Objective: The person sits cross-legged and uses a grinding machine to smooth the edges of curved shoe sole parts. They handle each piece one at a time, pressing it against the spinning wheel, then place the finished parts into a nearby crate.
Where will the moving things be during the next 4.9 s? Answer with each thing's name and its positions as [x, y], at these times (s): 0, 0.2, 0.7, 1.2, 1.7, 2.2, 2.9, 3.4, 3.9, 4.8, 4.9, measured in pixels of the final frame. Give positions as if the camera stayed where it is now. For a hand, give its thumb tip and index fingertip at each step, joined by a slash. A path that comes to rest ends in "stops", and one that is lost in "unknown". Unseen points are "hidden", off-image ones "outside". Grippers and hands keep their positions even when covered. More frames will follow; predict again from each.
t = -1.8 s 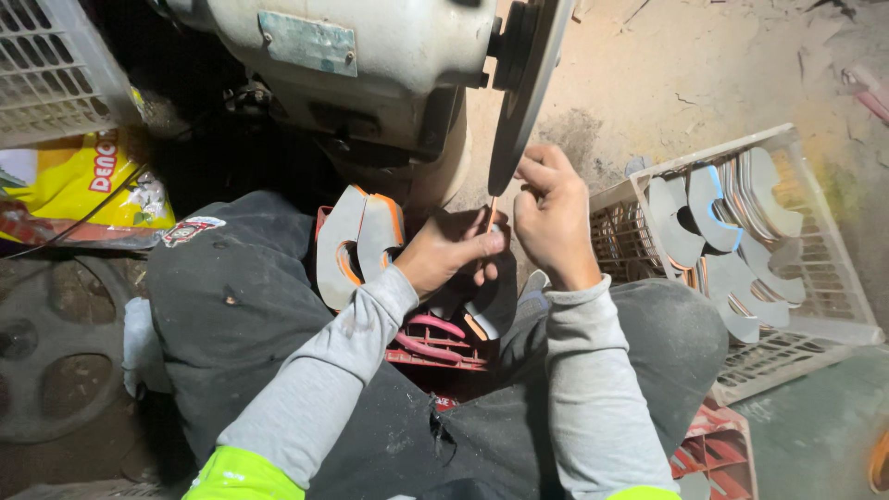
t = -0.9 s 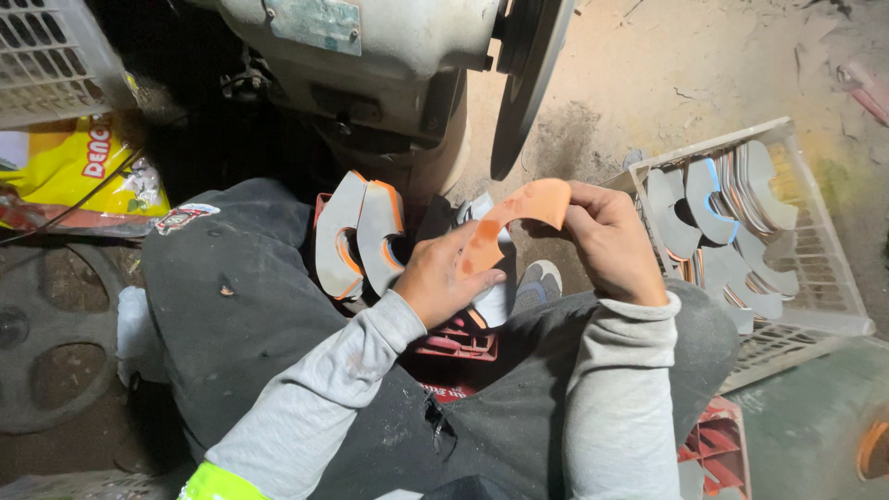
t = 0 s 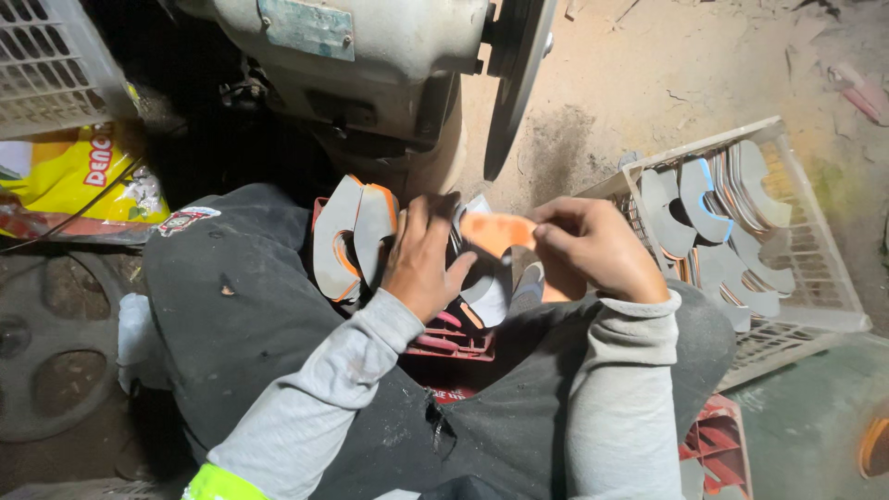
orange curved sole piece: [533, 236] [532, 212] [508, 181] [486, 196] [494, 238] [505, 216] [499, 246] [502, 265] [495, 266] [511, 270] [511, 270]
grey curved sole piece: hidden hidden hidden hidden hidden hidden [429, 242] [429, 242] [429, 248] [438, 236] [451, 253]
left hand: [470, 257]/[451, 199] [512, 283]/[489, 227] [500, 250]/[504, 210] [485, 238]/[495, 210] [456, 291]/[462, 249] [476, 287]/[477, 246] [482, 315]/[473, 270] [444, 257]/[431, 226] [438, 250]/[439, 202] [449, 238]/[430, 177] [437, 242]/[419, 184]
right hand: [539, 231]/[530, 226] [541, 218]/[553, 213] [526, 193]/[515, 167] [512, 192]/[497, 157] [522, 252]/[496, 238] [530, 218]/[511, 191] [519, 245]/[508, 216] [518, 241]/[515, 225] [503, 243]/[509, 222] [506, 232]/[507, 218] [507, 232]/[503, 208]

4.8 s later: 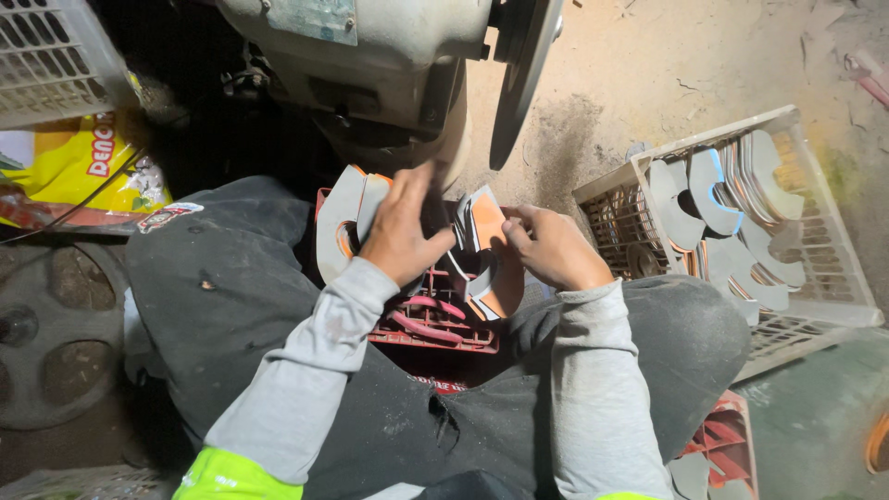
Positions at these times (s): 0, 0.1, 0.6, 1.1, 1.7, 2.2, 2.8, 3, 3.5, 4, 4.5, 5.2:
grey curved sole piece: [436, 222] [449, 240] [529, 231] [504, 170] [521, 212] [499, 177] [500, 188] [525, 192] [510, 165] [517, 208] [514, 166] [512, 206]
left hand: [449, 227]/[429, 164] [437, 230]/[418, 171] [483, 273]/[474, 218] [496, 211]/[500, 199] [470, 267]/[469, 224] [490, 231]/[498, 218] [491, 246]/[497, 215] [490, 261]/[489, 219] [498, 206]/[489, 213] [479, 273]/[470, 236] [502, 205]/[496, 211] [473, 273]/[462, 236]
right hand: [508, 221]/[509, 207] [508, 220]/[505, 195] [557, 191]/[555, 200] [526, 149]/[507, 114] [546, 194]/[532, 178] [523, 158]/[507, 128] [521, 173]/[505, 151] [545, 189]/[525, 172] [512, 154]/[500, 121] [537, 211]/[513, 196] [520, 156]/[505, 114] [537, 213]/[510, 193]

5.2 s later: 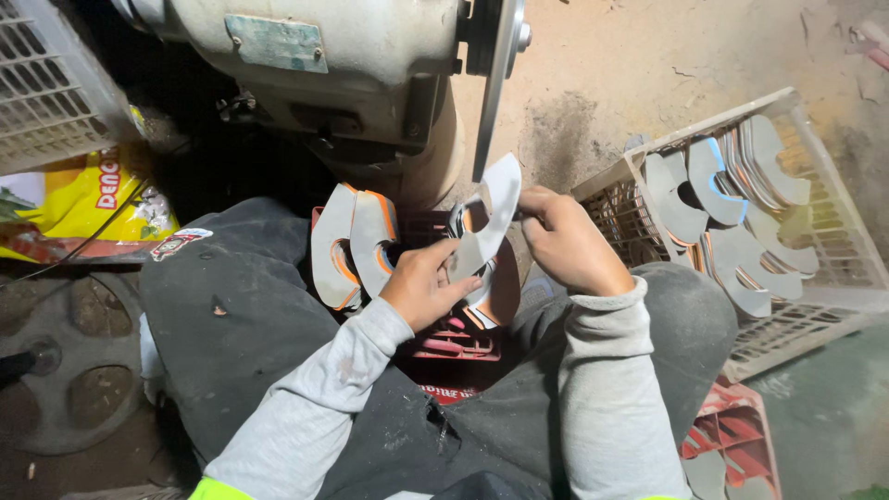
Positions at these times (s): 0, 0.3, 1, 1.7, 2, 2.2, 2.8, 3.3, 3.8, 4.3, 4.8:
grey curved sole piece: [496, 222] [485, 204] [500, 212] [523, 230] [520, 241] [497, 201] [478, 210] [489, 200] [478, 211] stops
left hand: [472, 284]/[459, 248] [493, 235]/[485, 234] [485, 285]/[485, 250] [535, 328]/[508, 295] [488, 305]/[490, 227] [502, 276]/[489, 222] [496, 247]/[492, 213] [494, 281]/[483, 242] [496, 249]/[494, 222] [497, 266]/[475, 214] [495, 246]/[490, 225]
right hand: [530, 222]/[501, 204] [505, 181]/[489, 142] [526, 216]/[502, 185] [542, 259]/[541, 208] [554, 220]/[548, 204] [537, 182]/[526, 163] [519, 183]/[488, 150] [530, 198]/[504, 182] [514, 176]/[487, 154] [509, 181]/[492, 166] [512, 169]/[484, 149]

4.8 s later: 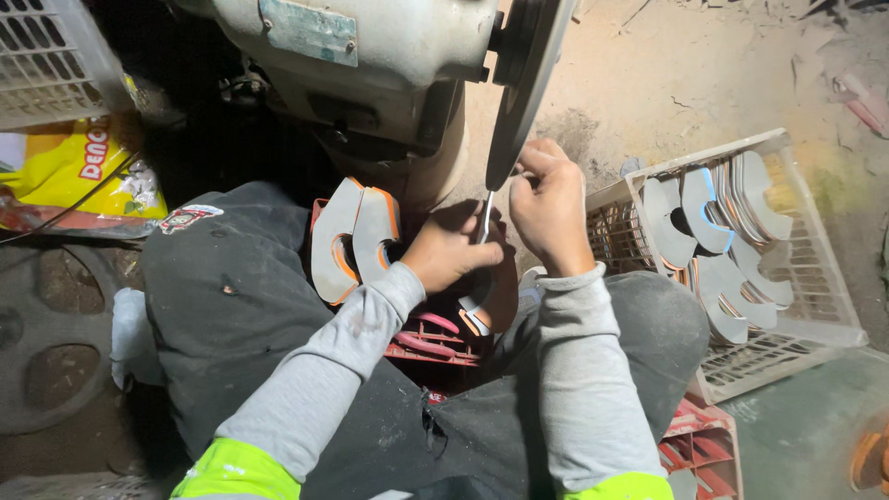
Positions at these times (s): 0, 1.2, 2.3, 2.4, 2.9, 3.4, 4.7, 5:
grey curved sole piece: [488, 215] [483, 212] [504, 255] [501, 254] [526, 209] [490, 206] stops
left hand: [501, 255]/[496, 233] [502, 247]/[497, 233] [447, 275]/[476, 234] [453, 276]/[480, 232] [504, 268]/[492, 222] [493, 235]/[500, 215] [500, 234]/[505, 226] [493, 245]/[498, 233]
right hand: [526, 180]/[499, 158] [524, 170]/[503, 150] [537, 228]/[520, 204] [532, 252]/[525, 243] [519, 227]/[540, 225] [528, 189]/[511, 146] [528, 177]/[515, 137] [522, 189]/[510, 148]

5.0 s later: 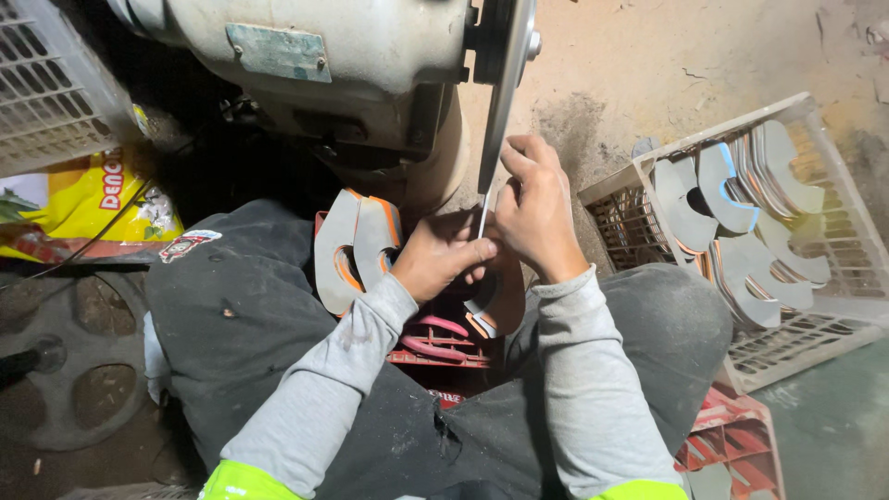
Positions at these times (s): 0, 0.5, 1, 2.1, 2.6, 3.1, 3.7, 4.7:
grey curved sole piece: [483, 212] [515, 238] [500, 209] [487, 265] [507, 255] [494, 240] [488, 239] hidden
stack of curved sole pieces: [500, 287] [500, 287] [500, 287] [500, 287] [500, 287] [485, 263] [482, 257] [761, 426]
left hand: [491, 248]/[496, 234] [486, 296]/[471, 250] [506, 276]/[505, 248] [478, 286]/[489, 270] [466, 239]/[441, 231] [479, 224]/[441, 190] [487, 243]/[483, 226] [729, 385]/[728, 278]
right hand: [515, 187]/[499, 146] [556, 230]/[534, 218] [535, 208]/[513, 173] [537, 260]/[534, 227] [516, 272]/[527, 258] [475, 278]/[522, 232] [485, 283]/[511, 253] [642, 377]/[745, 359]

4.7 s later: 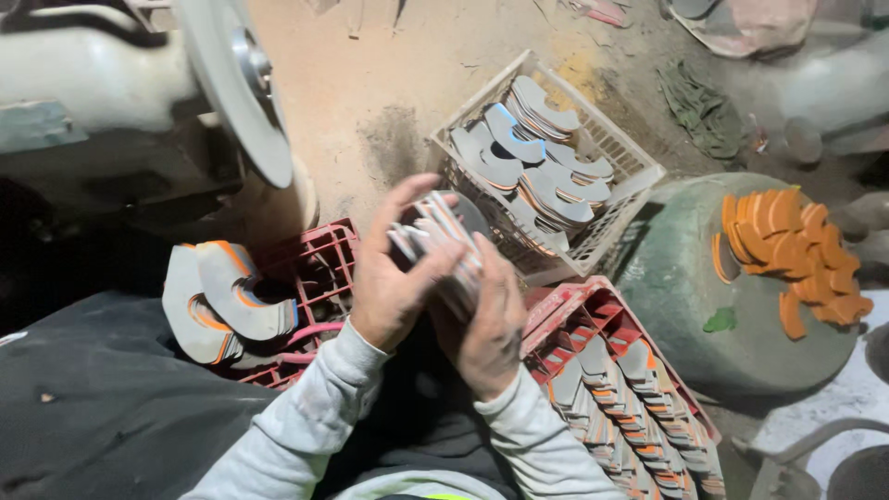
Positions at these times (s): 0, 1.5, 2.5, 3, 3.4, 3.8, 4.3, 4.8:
stack of curved sole pieces: [444, 253] [452, 243] [546, 116] [531, 120] [514, 123] [505, 126] [507, 125] [505, 118]
left hand: [463, 248]/[435, 173] [452, 240]/[450, 210] [525, 112]/[504, 49] [462, 158]/[453, 131] [460, 160]/[454, 139] [461, 158]/[455, 138] [478, 153]/[473, 140] [525, 164]/[547, 113]
right hand: [437, 283]/[482, 229] [449, 328]/[448, 278] [547, 201]/[551, 179] [539, 159]/[552, 138] [530, 154]/[537, 136] [515, 157]/[528, 143] [504, 156]/[526, 145] [534, 142]/[527, 137]

